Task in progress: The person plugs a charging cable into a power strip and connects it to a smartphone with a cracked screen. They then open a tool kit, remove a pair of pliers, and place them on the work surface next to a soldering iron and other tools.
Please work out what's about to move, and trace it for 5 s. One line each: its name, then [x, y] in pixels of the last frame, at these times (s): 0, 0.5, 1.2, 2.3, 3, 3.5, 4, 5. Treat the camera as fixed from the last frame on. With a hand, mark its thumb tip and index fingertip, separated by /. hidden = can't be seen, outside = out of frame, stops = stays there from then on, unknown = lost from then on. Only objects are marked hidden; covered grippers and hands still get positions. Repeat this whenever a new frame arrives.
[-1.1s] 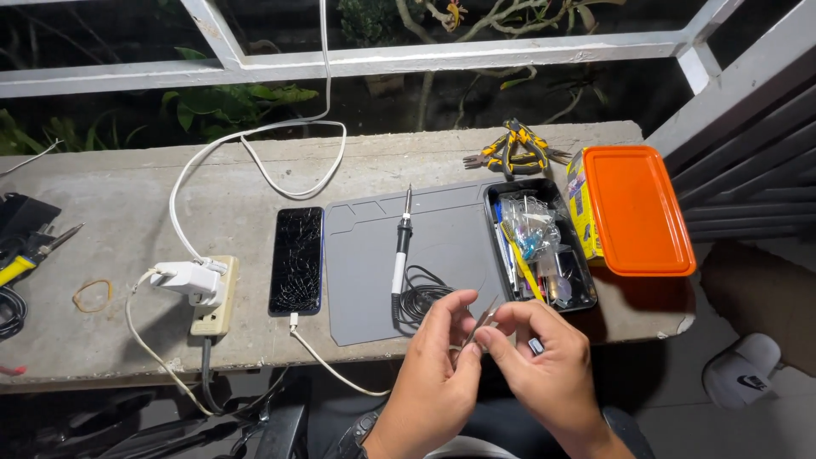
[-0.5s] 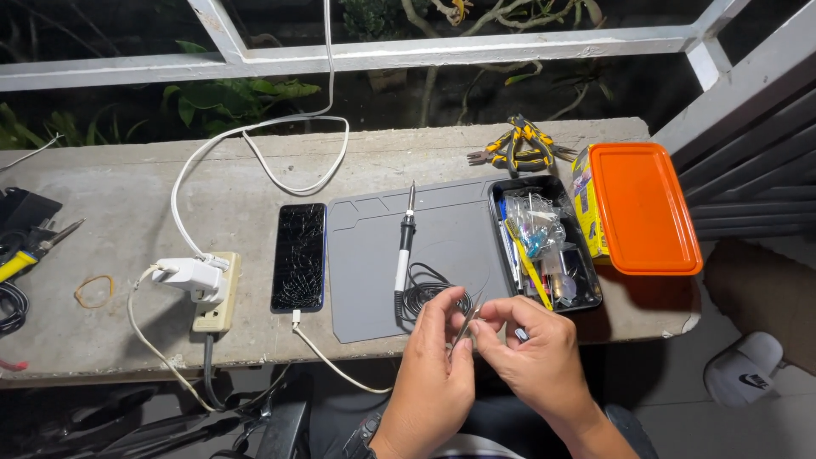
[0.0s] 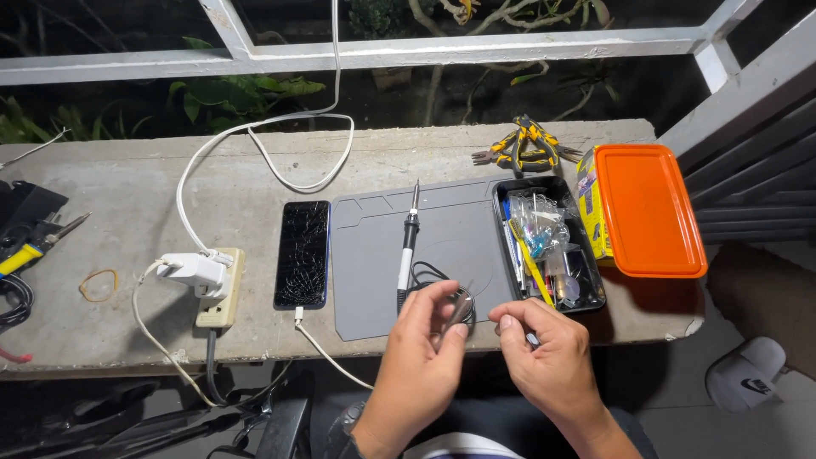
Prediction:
metal tweezers: [453, 317] [382, 291] [384, 265] [378, 263] stops
small black USB device: [532, 339] [532, 343] [486, 318] [453, 319] [458, 300] [404, 299] [404, 299] [385, 288]
left hand: [461, 327]/[462, 289] [390, 307]/[387, 281] [393, 282]/[380, 261] [389, 287]/[396, 287] [351, 211]/[360, 205] [323, 249]/[282, 214] [326, 238]/[273, 201] [298, 313]/[261, 287]
right hand: [508, 319]/[492, 319] [501, 323]/[512, 343] [475, 324]/[464, 276] [449, 332]/[430, 278] [447, 308]/[427, 284] [380, 303]/[370, 291] [381, 302]/[370, 290] [377, 300]/[365, 271]

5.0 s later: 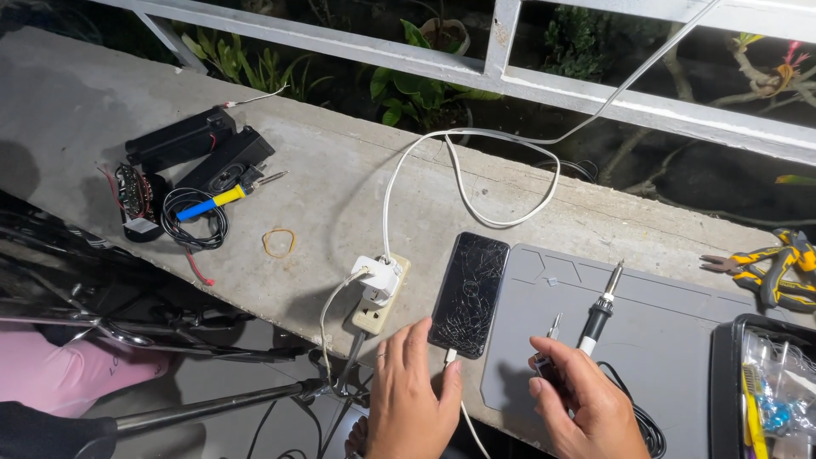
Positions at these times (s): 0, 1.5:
left hand: [454, 362]/[427, 319] [423, 346]/[418, 328]
right hand: [538, 383]/[532, 343] [502, 360]/[495, 331]

